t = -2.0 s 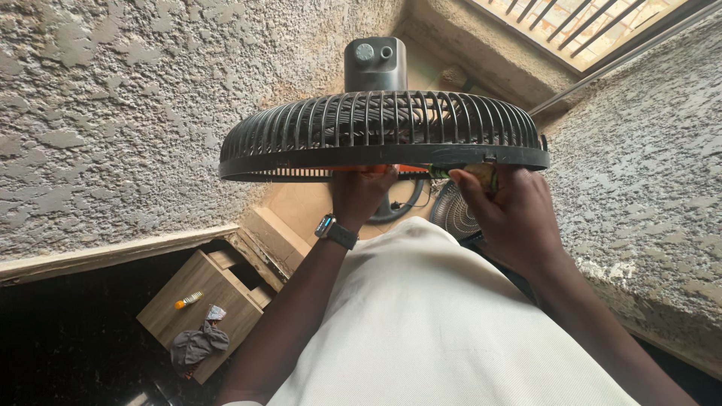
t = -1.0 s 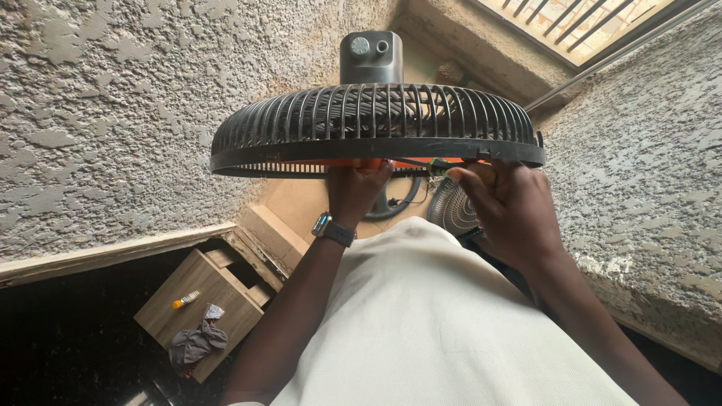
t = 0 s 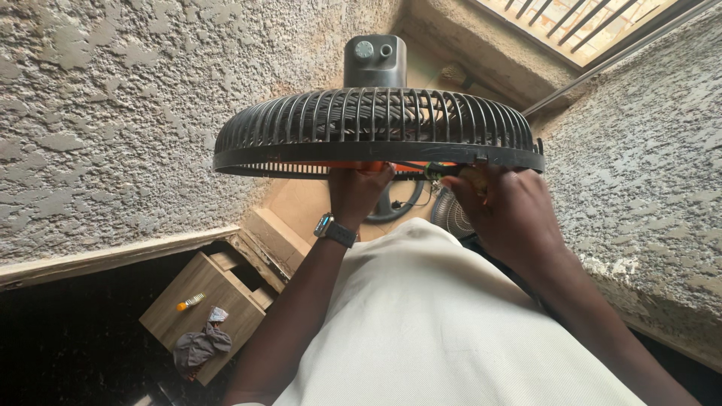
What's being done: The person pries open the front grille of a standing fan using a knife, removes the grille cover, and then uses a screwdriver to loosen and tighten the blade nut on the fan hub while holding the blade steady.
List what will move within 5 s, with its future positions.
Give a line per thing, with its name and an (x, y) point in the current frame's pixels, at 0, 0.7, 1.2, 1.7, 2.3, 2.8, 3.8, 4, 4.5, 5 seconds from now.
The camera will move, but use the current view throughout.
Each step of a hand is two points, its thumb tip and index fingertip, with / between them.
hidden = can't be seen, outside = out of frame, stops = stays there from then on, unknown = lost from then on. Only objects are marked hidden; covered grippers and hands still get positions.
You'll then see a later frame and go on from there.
green and black screwdriver: (439, 173) (438, 174) (429, 183) (441, 181) (446, 222) (419, 192) (415, 188) stops
black standing fan with orange blades: (378, 139) (377, 138) (371, 139) (363, 142) (370, 160) (371, 131) stops
left hand: (392, 164)/(382, 153) (390, 164)/(379, 154) (384, 165)/(377, 157) (389, 168)/(380, 162) (381, 184)/(375, 173) (381, 167)/(375, 161) (377, 164)/(369, 157) stops
right hand: (450, 181)/(455, 176) (446, 183)/(446, 171) (429, 207)/(437, 186) (446, 202)/(445, 177) (453, 216)/(453, 206) (428, 208)/(443, 190) (422, 200)/(431, 192) (423, 200)/(426, 197) (417, 204)/(430, 201) (415, 207)/(434, 196)

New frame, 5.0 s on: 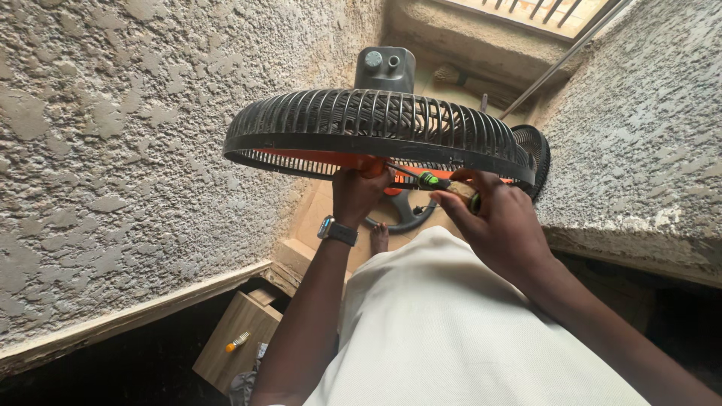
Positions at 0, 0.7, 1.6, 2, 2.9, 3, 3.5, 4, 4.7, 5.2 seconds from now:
green and black screwdriver: (432, 182) (432, 180) (432, 181) (433, 182) (434, 182) (432, 183) (434, 185) (428, 187) (477, 220) (483, 251)
right hand: (439, 195)/(455, 182) (437, 194)/(453, 177) (437, 197)/(449, 185) (439, 197)/(451, 184) (439, 195)/(446, 185) (437, 200)/(443, 186) (443, 203)/(454, 187) (436, 204)/(444, 184) (515, 242)/(491, 208) (472, 259)/(460, 229)

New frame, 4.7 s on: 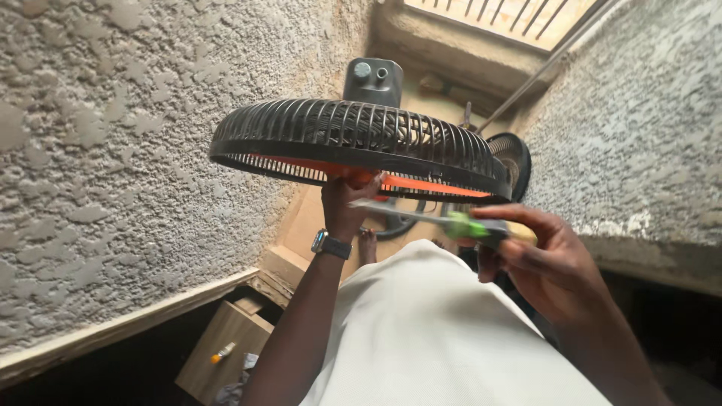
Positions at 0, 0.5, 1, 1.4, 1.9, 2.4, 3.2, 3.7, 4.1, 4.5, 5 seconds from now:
green and black screwdriver: (463, 227) (469, 257) (452, 209) (428, 193) (427, 189) (428, 189) (435, 178) (433, 177) (423, 189) (408, 193) (417, 180)
right hand: (499, 248)/(476, 216) (459, 265)/(447, 236) (458, 233)/(460, 203) (440, 214)/(438, 185) (438, 210)/(435, 179) (435, 207)/(439, 183) (450, 172)/(451, 172) (451, 169)/(447, 180) (426, 207)/(438, 179) (422, 211)/(420, 191) (429, 194)/(447, 164)

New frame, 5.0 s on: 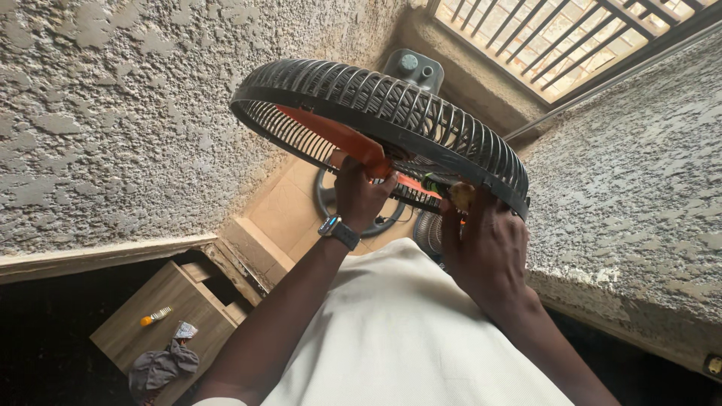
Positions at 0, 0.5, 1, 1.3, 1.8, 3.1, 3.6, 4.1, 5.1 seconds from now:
green and black screwdriver: (435, 186) (432, 190) (427, 193) (425, 193) (425, 192) (422, 193) (424, 192) (421, 196) (428, 188)
right hand: (445, 203)/(469, 178) (427, 203)/(454, 207) (418, 207)/(443, 194) (419, 211)/(446, 195) (424, 209)/(442, 190) (419, 215)/(440, 190) (427, 208)/(442, 193) (420, 215)/(436, 206) (437, 211)/(441, 179)

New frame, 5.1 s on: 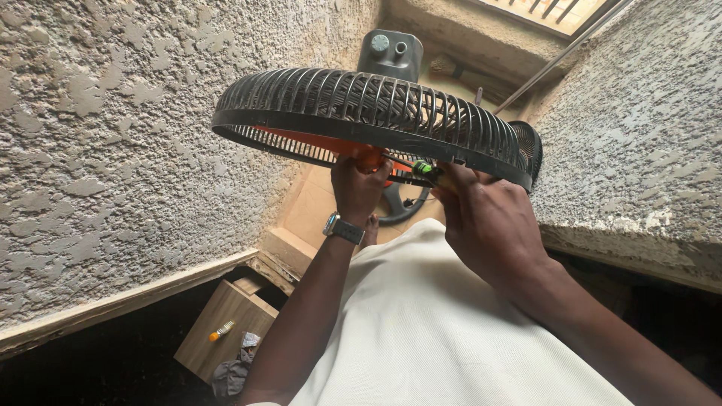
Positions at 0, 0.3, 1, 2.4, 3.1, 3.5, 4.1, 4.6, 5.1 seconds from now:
right hand: (440, 191)/(437, 156) (444, 195)/(438, 162) (434, 194)/(436, 167) (442, 185)/(438, 158) (450, 197)/(436, 171) (457, 198)/(434, 173) (451, 204)/(432, 173) (429, 191)/(446, 167) (436, 186)/(435, 159)

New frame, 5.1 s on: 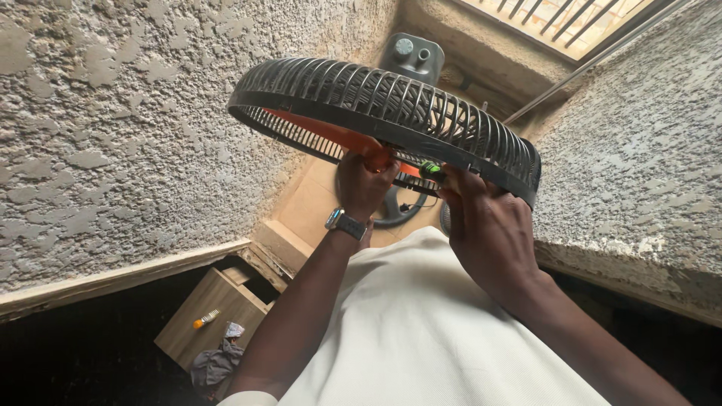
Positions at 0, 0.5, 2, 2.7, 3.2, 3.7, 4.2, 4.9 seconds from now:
green and black screwdriver: (432, 171) (429, 173) (430, 177) (425, 175) (429, 178) (424, 177) (418, 179) (426, 176)
right hand: (445, 193)/(447, 167) (456, 206)/(438, 179) (433, 195)/(445, 177) (438, 203)/(429, 181) (448, 215)/(424, 189) (446, 216)/(434, 176) (431, 208)/(422, 180) (444, 209)/(432, 177)

